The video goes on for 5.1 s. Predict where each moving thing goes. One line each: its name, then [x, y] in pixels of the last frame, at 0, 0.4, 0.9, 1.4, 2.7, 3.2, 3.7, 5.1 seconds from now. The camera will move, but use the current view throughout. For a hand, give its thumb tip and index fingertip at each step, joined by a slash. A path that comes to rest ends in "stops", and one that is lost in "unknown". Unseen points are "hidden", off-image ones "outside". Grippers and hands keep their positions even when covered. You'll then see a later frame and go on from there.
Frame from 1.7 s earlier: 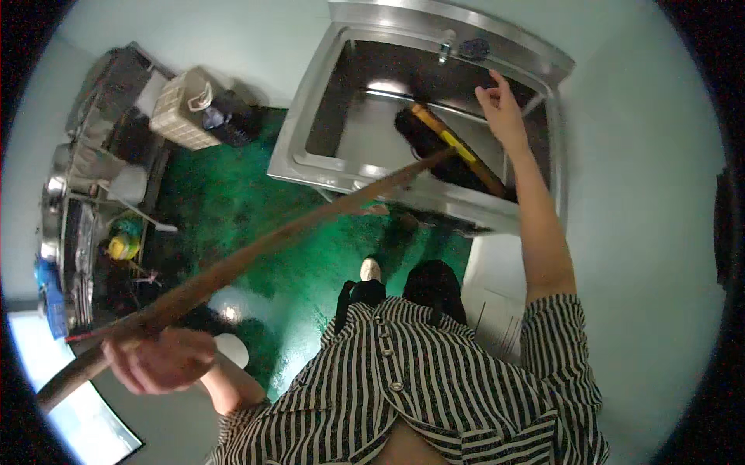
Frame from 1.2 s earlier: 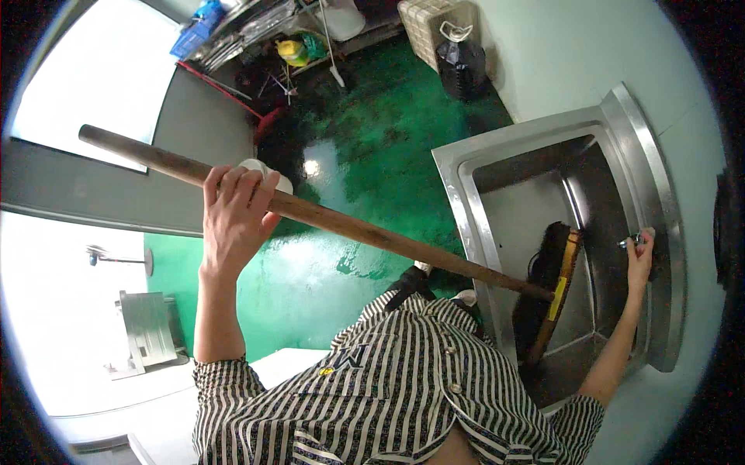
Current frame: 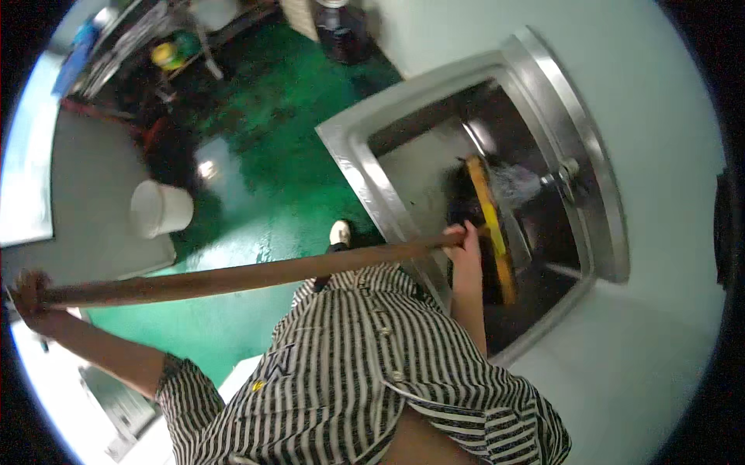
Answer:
mop with wooden handle, yellow clamp and dark strands: [484, 231] [532, 214] [472, 212] [464, 212] [462, 229] [480, 228] [533, 219] [464, 228]
left hand: [17, 287]/[26, 288] [93, 287]/[100, 299] unknown
right hand: [465, 223]/[463, 234] [497, 206]/[496, 216] [457, 216]/[454, 224] [511, 164]/[510, 166] [465, 164]/[466, 163] [481, 214]/[496, 214] [534, 234]/[530, 234] [466, 227]/[472, 221]

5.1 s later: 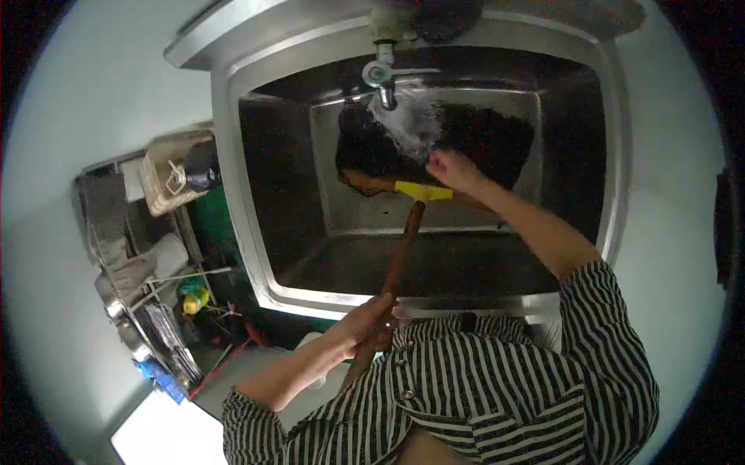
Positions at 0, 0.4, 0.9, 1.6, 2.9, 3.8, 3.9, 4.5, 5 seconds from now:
mop with wooden handle, yellow clamp and dark strands: [421, 196] [426, 196] [423, 198] [438, 205] [432, 200] [424, 207] [425, 204] [428, 211] [409, 194]
left hand: [388, 292]/[397, 308] [406, 318]/[389, 323] [345, 126]/[334, 122] [403, 148]/[399, 143] [406, 115]/[401, 105] [424, 141]/[416, 124] [429, 147]/[420, 131] [436, 149]/[433, 137] [409, 227]/[415, 241]
right hand: [428, 180]/[429, 158] [392, 155]/[392, 139] [378, 148]/[382, 132] [410, 153]/[413, 142] [437, 124]/[443, 112] [429, 167]/[432, 160] [428, 163]/[432, 156] [444, 123]/[462, 114] [486, 168]/[507, 162]

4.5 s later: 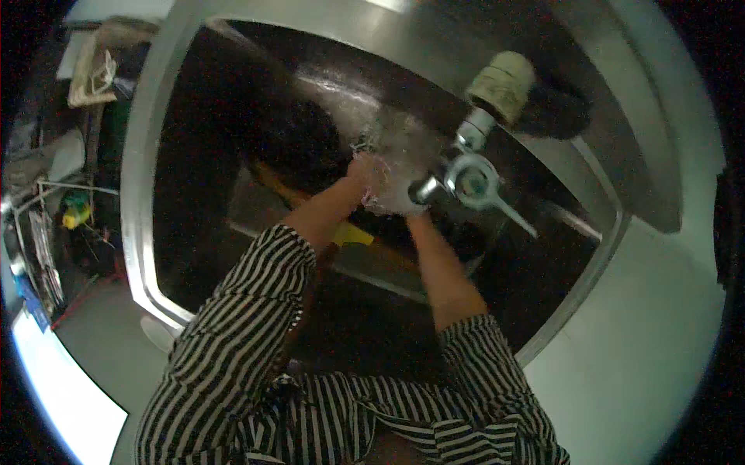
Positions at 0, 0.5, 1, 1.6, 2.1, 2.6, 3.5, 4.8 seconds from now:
mop with wooden handle, yellow clamp and dark strands: [343, 237] [337, 221] [289, 235] [319, 201] [337, 220] [315, 233] [301, 248] [337, 228]
left hand: [384, 181]/[388, 167] [326, 264]/[324, 279] [271, 316]/[266, 314] [291, 285]/[291, 277] [338, 225]/[326, 219] [343, 209]/[349, 191] [284, 227]/[287, 210] [334, 142]/[333, 134]
right hand: [414, 170]/[434, 168] [423, 226]/[444, 228] [422, 211]/[402, 198] [444, 180]/[447, 161] [396, 162]/[415, 150] [373, 161]/[381, 147] [362, 210]/[385, 195] [351, 161]/[358, 153]

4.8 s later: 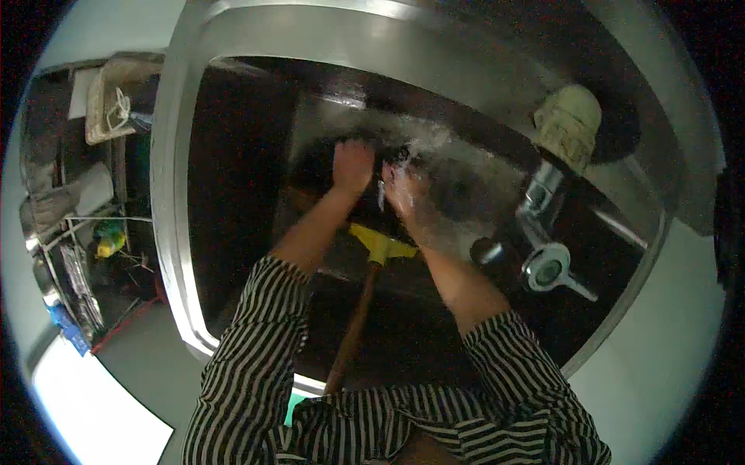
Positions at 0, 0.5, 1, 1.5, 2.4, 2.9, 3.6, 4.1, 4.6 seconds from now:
mop with wooden handle, yellow clamp and dark strands: [380, 248] [393, 248] [367, 254] [375, 244] [402, 244] [400, 276] [296, 374] [334, 293] [323, 291]
left hand: [367, 159]/[365, 152] [382, 160]/[376, 154] [393, 198]/[385, 177] [398, 180]/[392, 163] [334, 341]/[321, 323] [158, 356]/[164, 328] [454, 307]/[462, 285] outside/[592, 444] [506, 345]/[519, 328]
right hand: [387, 177]/[393, 167] [386, 185]/[401, 171] [387, 197]/[399, 182] [372, 133]/[380, 137] [373, 278]/[395, 256] [405, 283]/[416, 255] unknown

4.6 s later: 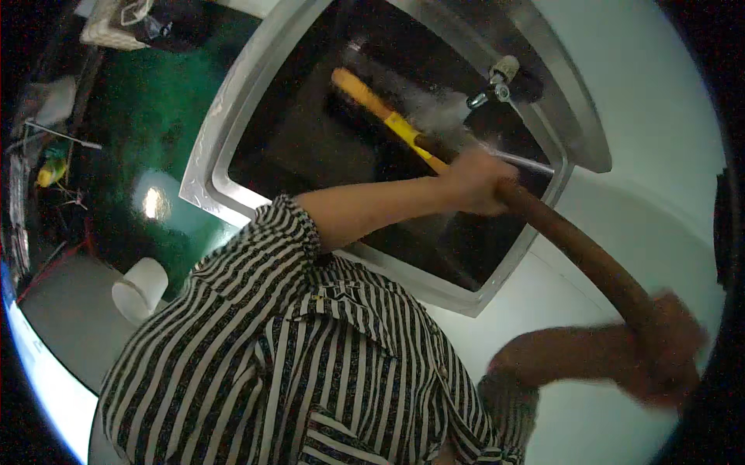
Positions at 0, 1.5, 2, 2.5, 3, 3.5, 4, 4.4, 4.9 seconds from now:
mop with wooden handle, yellow clamp and dark strands: [412, 136] [490, 148] [435, 188] [441, 179] [427, 171] [452, 152] [418, 136] [420, 132] [412, 142]
left hand: [497, 203]/[505, 188] [588, 321]/[591, 304] [463, 180]/[478, 162] [499, 113]/[492, 92] [434, 208]/[465, 191] [560, 278]/[548, 264] [491, 184]/[494, 172] [492, 213]/[497, 202] [502, 237]/[498, 228]

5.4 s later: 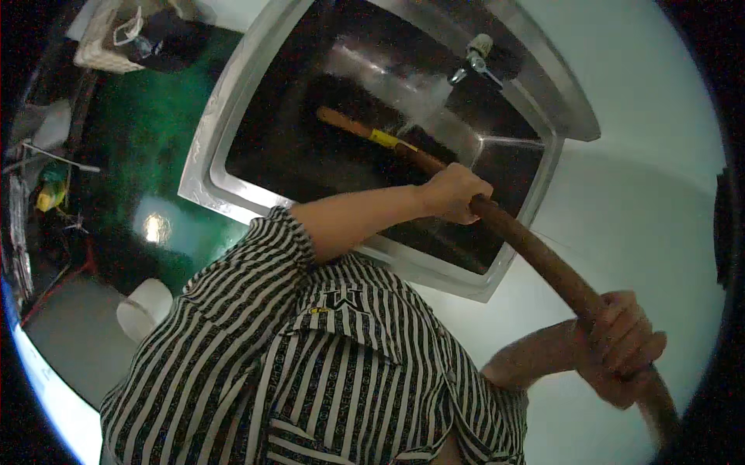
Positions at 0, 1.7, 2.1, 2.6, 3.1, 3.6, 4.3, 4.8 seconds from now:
mop with wooden handle, yellow clamp and dark strands: [393, 143] [420, 161] [400, 187] [436, 152] [487, 114] [434, 165] [421, 190] [422, 183]
left hand: [493, 232]/[491, 223] [510, 274]/[508, 263] [466, 262]/[464, 250] [487, 236]/[490, 223] [534, 285]/[546, 273] [469, 298]/[483, 283] [373, 136]/[355, 129] [365, 106]/[346, 102]

